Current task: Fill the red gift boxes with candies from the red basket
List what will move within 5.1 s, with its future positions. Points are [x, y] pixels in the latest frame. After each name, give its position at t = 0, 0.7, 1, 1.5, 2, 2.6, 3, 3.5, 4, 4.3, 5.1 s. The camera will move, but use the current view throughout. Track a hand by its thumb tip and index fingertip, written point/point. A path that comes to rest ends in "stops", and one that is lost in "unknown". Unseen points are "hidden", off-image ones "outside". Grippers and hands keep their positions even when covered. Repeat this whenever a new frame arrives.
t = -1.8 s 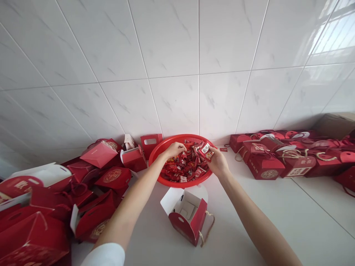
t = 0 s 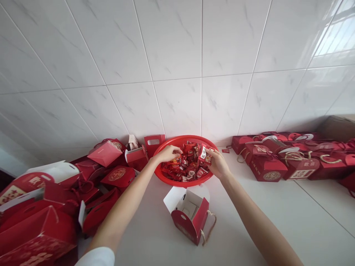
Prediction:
red gift box with rope handles: [189, 215] [189, 215] [189, 215] [189, 215] [190, 222] [190, 223] [190, 222] [194, 227] [197, 225] [197, 224] [194, 221]
handful of red wrapped candies: [204, 154] [204, 155] [201, 159] [192, 190] [187, 198] [191, 208] [192, 220] [192, 220] hidden hidden hidden
left hand: [182, 154]/[183, 154] [184, 152]/[185, 152] [183, 161]/[188, 165] [178, 196]/[174, 196] [170, 237]/[173, 210] [171, 237]/[177, 201] [173, 233]/[177, 195] [178, 253]/[184, 217] [194, 239]/[202, 236] [193, 229]/[188, 222] [194, 230]/[190, 213]
right hand: [203, 149]/[205, 148] [202, 150]/[202, 149] [201, 153]/[199, 151] [188, 186]/[185, 184] [185, 196]/[183, 200] [181, 196]/[184, 199] [194, 192]/[197, 193] [213, 220]/[210, 205] [209, 205]/[205, 197] [205, 212]/[205, 208] [210, 213]/[213, 217]

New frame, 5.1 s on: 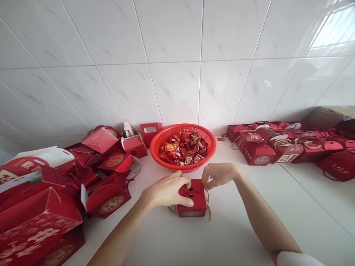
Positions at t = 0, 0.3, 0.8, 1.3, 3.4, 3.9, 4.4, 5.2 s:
red gift box with rope handles: [191, 199] [189, 197] [193, 196] [202, 190] hidden [328, 165] [324, 164] [324, 164]
left hand: [192, 205]/[188, 192] [188, 202]/[185, 191] [182, 198]/[189, 181] [191, 178]/[195, 158] [194, 162]/[195, 164] [194, 162]/[195, 164] [194, 164]/[196, 166] [152, 127]/[142, 123]
right hand: [206, 191]/[208, 194] [204, 199]/[204, 196] [207, 185]/[197, 179] [196, 176]/[199, 178] unknown

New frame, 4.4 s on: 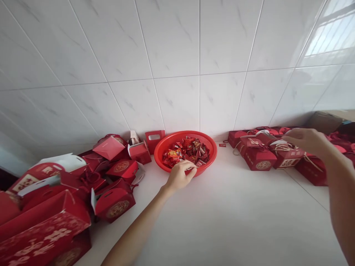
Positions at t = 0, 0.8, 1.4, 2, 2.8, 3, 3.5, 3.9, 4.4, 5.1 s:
red gift box with oval window: [155, 140] [155, 140] [155, 139] [152, 115] [191, 163] [198, 162] [200, 195] [200, 191] [194, 190] [193, 193]
left hand: [196, 168]/[198, 171] [156, 135]/[147, 131] [161, 133]/[146, 125] [150, 113]/[139, 106] [165, 147]/[183, 152] [173, 154]/[188, 165] [193, 176]/[196, 178] [196, 184]/[197, 178] [192, 178]/[194, 171] [201, 157]/[200, 155]
right hand: [282, 140]/[285, 141] [200, 192]/[193, 187] [201, 190]/[195, 183] [199, 181]/[194, 178] [202, 187]/[208, 168] [221, 161]/[227, 171] [199, 168]/[213, 175] [201, 168]/[209, 172] [199, 169]/[207, 176] [201, 141]/[200, 142]

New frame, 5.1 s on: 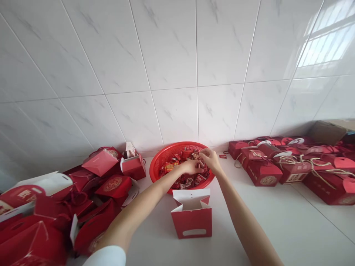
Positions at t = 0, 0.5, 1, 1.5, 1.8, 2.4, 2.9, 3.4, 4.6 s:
handful of red wrapped candies: hidden [193, 156] [205, 147] [207, 147] [206, 148] stops
left hand: [200, 171]/[199, 169] [195, 158]/[193, 160] [190, 160]/[191, 159] [193, 164]/[194, 157] [182, 158]/[183, 160] [202, 184]/[200, 177] [200, 189]/[198, 182] [192, 171]/[196, 169] [193, 176]/[200, 173]
right hand: [201, 154]/[199, 155] [195, 157]/[197, 155] [204, 149]/[207, 148] [206, 149]/[207, 149] [205, 149]/[207, 150] [203, 149]/[205, 150] stops

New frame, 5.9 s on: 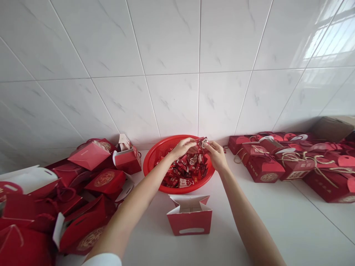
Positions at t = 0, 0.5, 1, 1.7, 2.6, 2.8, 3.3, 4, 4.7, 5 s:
red gift box with oval window: [190, 217] [190, 217] [190, 217] [190, 217] [190, 217] [190, 217] [192, 212] [191, 209] [190, 199] [187, 186]
handful of red wrapped candies: [202, 143] [208, 143] [208, 143] [206, 144] [196, 151] [195, 163] [189, 192] [186, 187] hidden hidden
left hand: [197, 146]/[199, 145] [194, 178]/[198, 169] [195, 177]/[194, 171] [201, 147]/[190, 154] [191, 159]/[192, 144] [187, 169]/[183, 150] [186, 205]/[191, 197] [185, 206]/[188, 189] [180, 183]/[184, 176] [171, 167]/[168, 151]
right hand: [204, 143]/[205, 146] [209, 142]/[212, 145] [208, 142]/[210, 143] [208, 141]/[207, 142] [201, 150]/[196, 149] [198, 162]/[191, 158] [192, 189]/[187, 188] [190, 182]/[186, 192] [196, 171]/[192, 161] [192, 169]/[187, 157]

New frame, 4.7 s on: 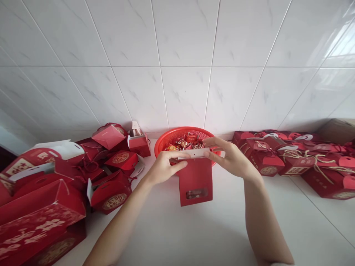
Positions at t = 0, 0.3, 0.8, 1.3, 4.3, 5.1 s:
red gift box with oval window: [195, 178] [194, 167] [195, 166] [199, 169] hidden hidden
left hand: [188, 163]/[192, 158] [183, 147]/[180, 135] [183, 145]/[179, 138] [184, 150]/[184, 148] unknown
right hand: [204, 151]/[201, 144] [201, 149]/[196, 141] [205, 142]/[202, 142] [206, 138]/[204, 146] [279, 174]/[278, 170] [269, 176]/[268, 173]

